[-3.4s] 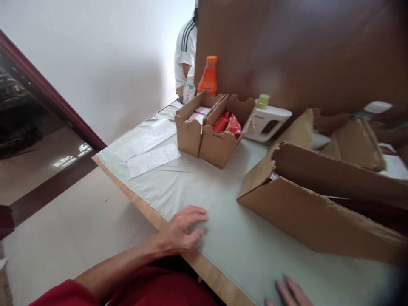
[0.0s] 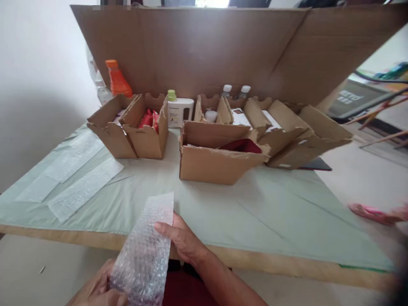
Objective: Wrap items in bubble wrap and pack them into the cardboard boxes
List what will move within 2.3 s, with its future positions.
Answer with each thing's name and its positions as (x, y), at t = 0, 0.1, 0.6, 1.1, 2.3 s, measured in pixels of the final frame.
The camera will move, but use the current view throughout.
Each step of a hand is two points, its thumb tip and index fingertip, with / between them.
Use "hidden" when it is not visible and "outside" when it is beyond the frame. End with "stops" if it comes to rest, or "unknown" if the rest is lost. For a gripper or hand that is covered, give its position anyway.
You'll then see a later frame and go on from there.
clear bubble wrap sheet: (147, 251) (159, 252) (208, 237) (210, 214) (221, 219)
left hand: (123, 301)/(133, 287) (135, 297)/(145, 283) (197, 258)/(197, 249) (182, 245)/(188, 226) (203, 226)/(211, 222)
right hand: (155, 221)/(150, 211) (173, 217)/(171, 209) (242, 239)/(241, 213) (217, 231)/(218, 216) (229, 237)/(228, 226)

